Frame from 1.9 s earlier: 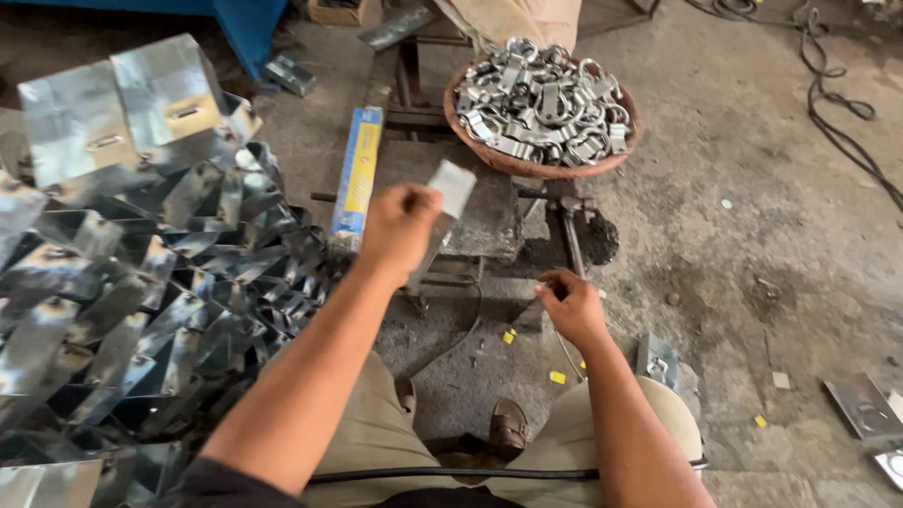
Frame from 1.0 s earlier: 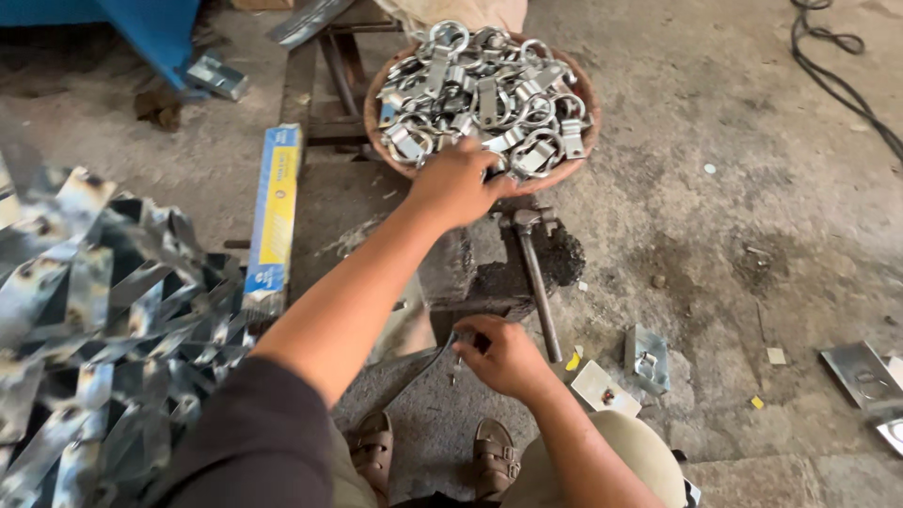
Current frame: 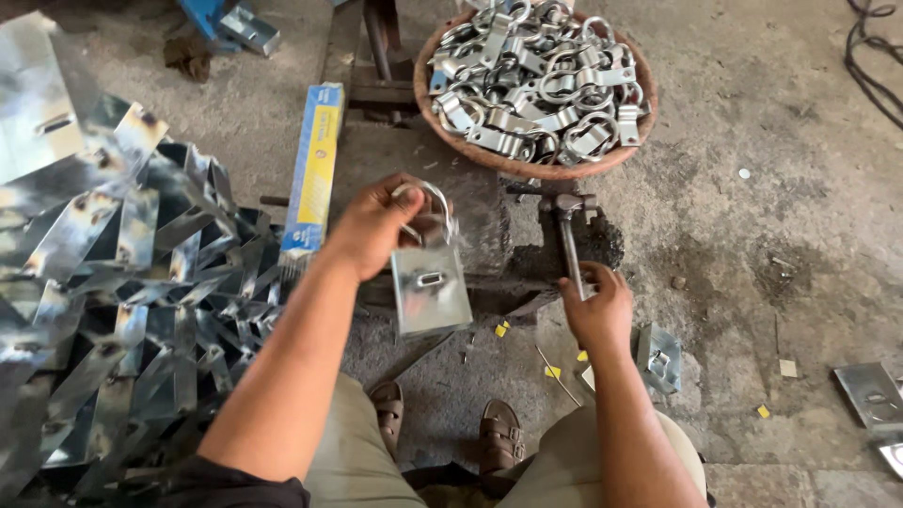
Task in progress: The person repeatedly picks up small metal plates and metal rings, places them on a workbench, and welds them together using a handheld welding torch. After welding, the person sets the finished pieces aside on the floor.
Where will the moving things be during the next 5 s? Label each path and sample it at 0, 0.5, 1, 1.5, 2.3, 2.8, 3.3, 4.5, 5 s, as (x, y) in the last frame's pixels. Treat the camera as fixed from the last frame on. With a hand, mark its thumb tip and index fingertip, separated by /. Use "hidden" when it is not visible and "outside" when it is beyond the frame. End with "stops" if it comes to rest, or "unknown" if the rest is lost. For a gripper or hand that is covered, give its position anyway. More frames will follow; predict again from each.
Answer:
slotted sheet-metal tray: (430, 286) (439, 278) (448, 285) (453, 276) (424, 207) (410, 218) (421, 206) stops
metal ring with clip: (426, 214) (432, 233) (445, 236) (443, 239) hidden hidden hidden hidden hidden
metal-handled hammer: (570, 247) (580, 240) (767, 417) (610, 294) (562, 257) (570, 260) stops
left hand: (419, 191)/(427, 199) (438, 207)/(434, 201) (451, 211)/(448, 207) (434, 219)/(430, 207) (402, 219)/(390, 225) (409, 224)/(400, 198) (421, 192)/(414, 187) (413, 189)/(410, 184) (413, 190)/(410, 184)
right hand: (564, 281)/(582, 266) (574, 288)/(594, 274) (647, 394)/(673, 348) (584, 373)/(577, 365) (583, 313)/(588, 281) (660, 331)/(680, 309) (820, 469)/(813, 470) (532, 372)/(581, 343) (524, 372)/(571, 342)

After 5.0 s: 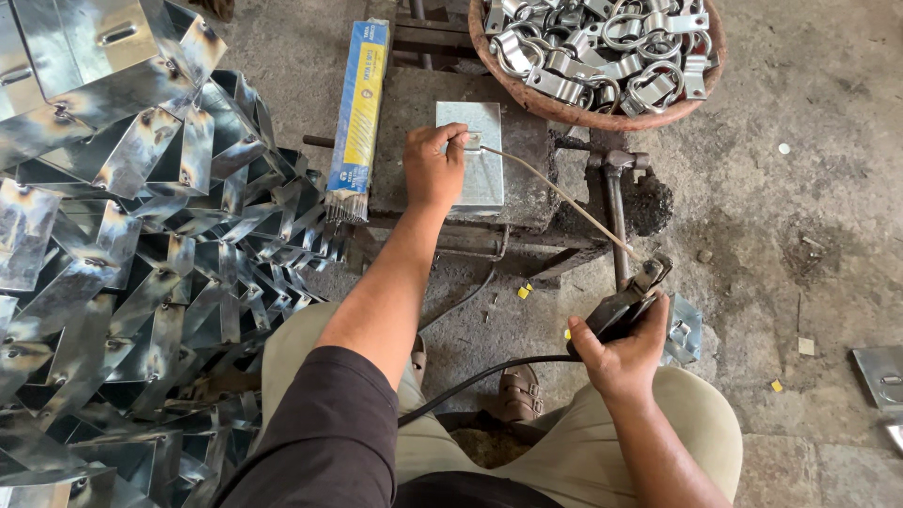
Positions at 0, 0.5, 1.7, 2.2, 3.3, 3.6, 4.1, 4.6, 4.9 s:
slotted sheet-metal tray: (470, 154) (473, 151) (468, 149) (471, 151) (467, 142) (470, 146) (477, 138) (480, 174) (480, 177)
welding electrode holder with cable: (624, 306) (622, 305) (622, 300) (620, 299) (679, 298) (699, 302) (705, 303) (676, 299) (658, 305)
left hand: (466, 135)/(463, 129) (458, 138)/(462, 126) (461, 132)/(460, 123) (464, 132)/(458, 131) (506, 198)/(436, 160) (406, 172)/(445, 164) (442, 175)/(430, 156) (425, 222)/(421, 143) (424, 220)/(422, 140)
right hand: (575, 319)/(624, 292) (576, 322)/(623, 294) (572, 313)/(622, 287) (569, 314)/(617, 285) (645, 297)/(692, 273) (667, 306)/(714, 278) (680, 307)/(730, 277) (637, 303)/(682, 270) (625, 310)/(660, 278)

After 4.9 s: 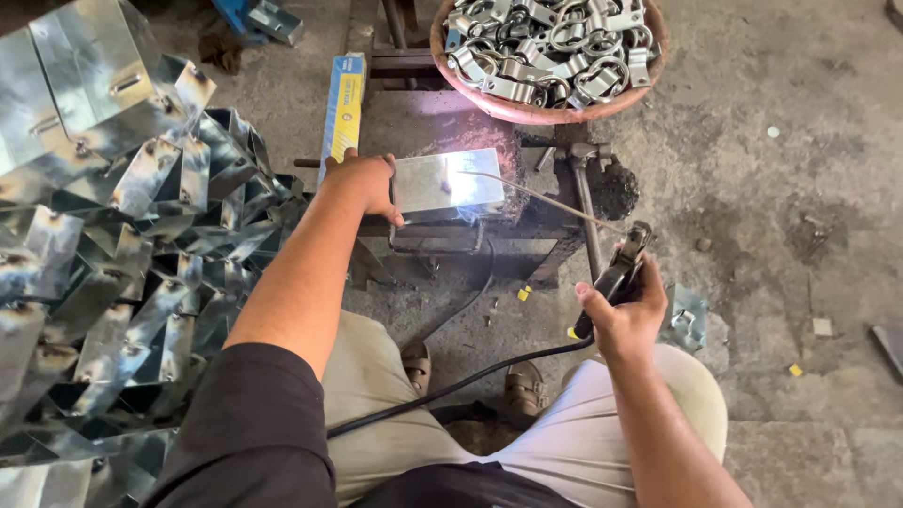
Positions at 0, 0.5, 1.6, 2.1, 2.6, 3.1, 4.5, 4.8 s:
welding electrode holder with cable: (615, 277) (615, 270) (616, 265) (632, 268) (405, 348) (366, 338) stops
left hand: (398, 229)/(389, 158) (397, 226)/(384, 167) (396, 223)/(382, 162) (427, 248)/(396, 219) (470, 327)/(449, 306) (481, 320)/(464, 302) (489, 308)/(478, 295) (490, 306)/(479, 293)
right hand: (583, 285)/(616, 252) (586, 277)/(615, 240) (587, 277)/(612, 238) (625, 274)/(657, 231) (402, 375)/(404, 326) (371, 364)/(365, 318) stops

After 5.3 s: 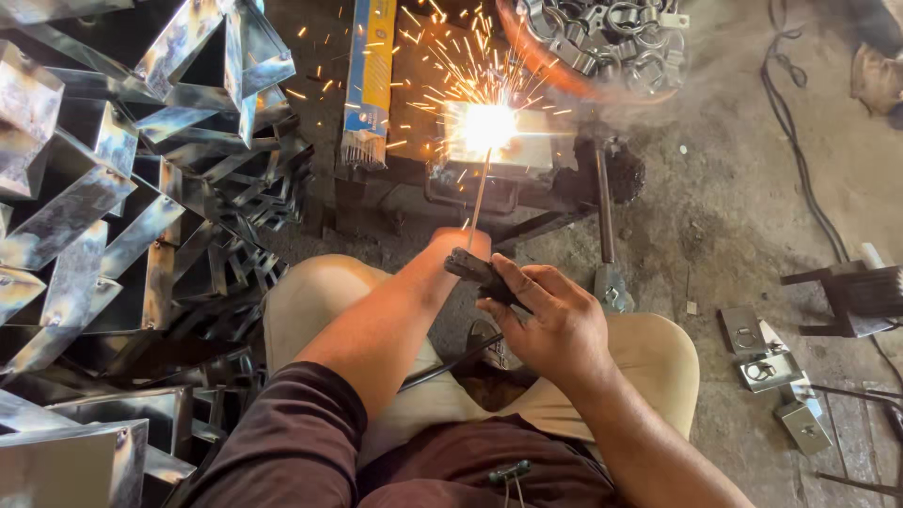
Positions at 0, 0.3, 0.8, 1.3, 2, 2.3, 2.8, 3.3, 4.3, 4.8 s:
slotted sheet-metal tray: (498, 138) (498, 138) (493, 143) (446, 125) (621, 259) (606, 354) stops
welding electrode holder with cable: (488, 279) (588, 263) (711, 379) (619, 376) hidden hidden hidden hidden hidden hidden
slotted sheet-metal tray: hidden hidden hidden hidden hidden hidden hidden hidden (513, 164) (454, 186)
left hand: (505, 272)/(488, 259) (487, 287)/(468, 264) (475, 161)/(464, 105) (435, 166)/(438, 65) (704, 298)/(760, 229) (704, 335)/(726, 277) (524, 145)/(516, 107) outside (494, 156)/(484, 160) (392, 172)/(401, 135)
right hand: (480, 304)/(495, 255) (561, 267)/(597, 235) (750, 366)/(725, 361) (619, 362)/(601, 352) (637, 409)/(630, 415) (660, 440)/(654, 443) (746, 334)/(744, 343) (589, 216)/(586, 221) (553, 217)/(555, 209) (552, 219)/(554, 206)

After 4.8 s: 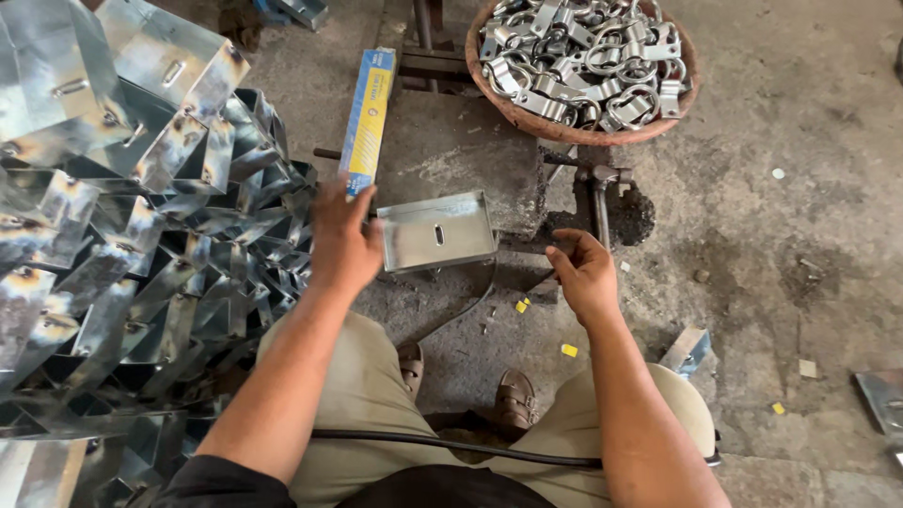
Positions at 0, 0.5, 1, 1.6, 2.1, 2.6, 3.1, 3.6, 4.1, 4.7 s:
metal-handled hammer: (601, 212) (601, 212) (601, 212) (609, 211) (603, 222) (727, 251) (501, 269) (595, 223) (597, 231) (587, 228)
slotted sheet-metal tray: (436, 231) (463, 242) (453, 200) (453, 200) (457, 238) (466, 238) (467, 224) (463, 231) (452, 181) (457, 176)
metal ring with clip: hidden hidden hidden (546, 159) (447, 199) (454, 205) (455, 200) (462, 200) hidden hidden
left hand: (377, 227)/(378, 194) (425, 224)/(453, 201) (646, 159)/(649, 128) (549, 138)/(549, 141) (452, 177)/(443, 171) (460, 187)/(449, 179) (457, 188)/(451, 179) (458, 184)/(453, 165) (458, 232)/(452, 204) (459, 163)/(457, 156)
right hand: (549, 249)/(554, 236) (516, 268)/(528, 244) (517, 274)/(523, 259) (594, 253)/(606, 242) (599, 268)/(615, 256) (742, 290)/(734, 263) (541, 328)/(547, 336) (605, 277)/(617, 286) (594, 285)/(616, 261) (744, 409)/(771, 403)

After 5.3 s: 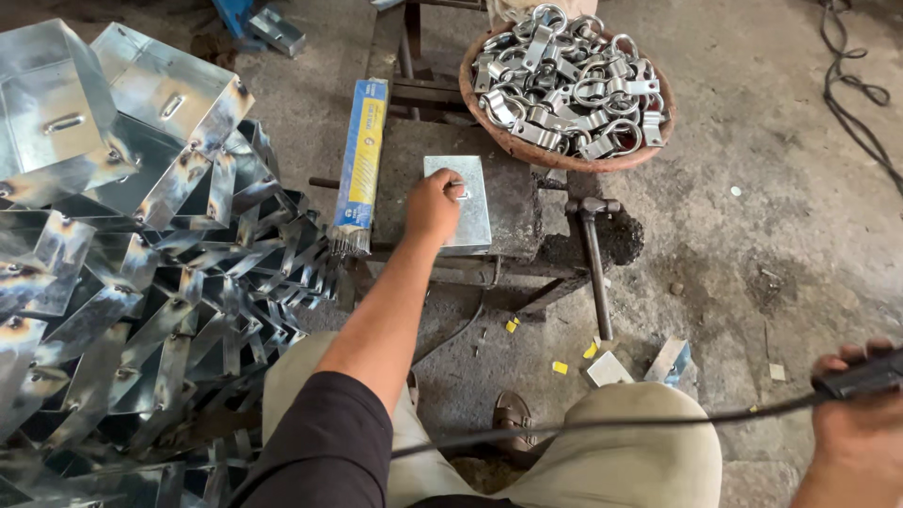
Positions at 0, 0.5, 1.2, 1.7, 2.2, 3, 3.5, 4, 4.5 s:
welding electrode holder with cable: (864, 377) (616, 318) (584, 318) (584, 317) (580, 316) (611, 312) (621, 309) (649, 323) (664, 323)
slotted sheet-metal tray: (459, 202) (460, 196) (460, 196) (461, 194) (463, 192) (463, 190) (457, 193) (467, 197) (476, 185)
left hand: (459, 188)/(459, 182) (451, 182)/(453, 178) (450, 181)/(452, 178) (449, 182)/(452, 175) (447, 180)/(450, 170) (453, 178)/(454, 173) (469, 218)/(412, 195) (410, 220)/(443, 208) (432, 226)/(460, 217)
right hand: outside (584, 319)/(619, 304) (551, 324)/(586, 307) (551, 327)/(586, 308) (543, 329)/(580, 312) (571, 316)/(611, 300) (590, 311)/(627, 295) (629, 319)/(661, 299) (648, 320)/(682, 296)

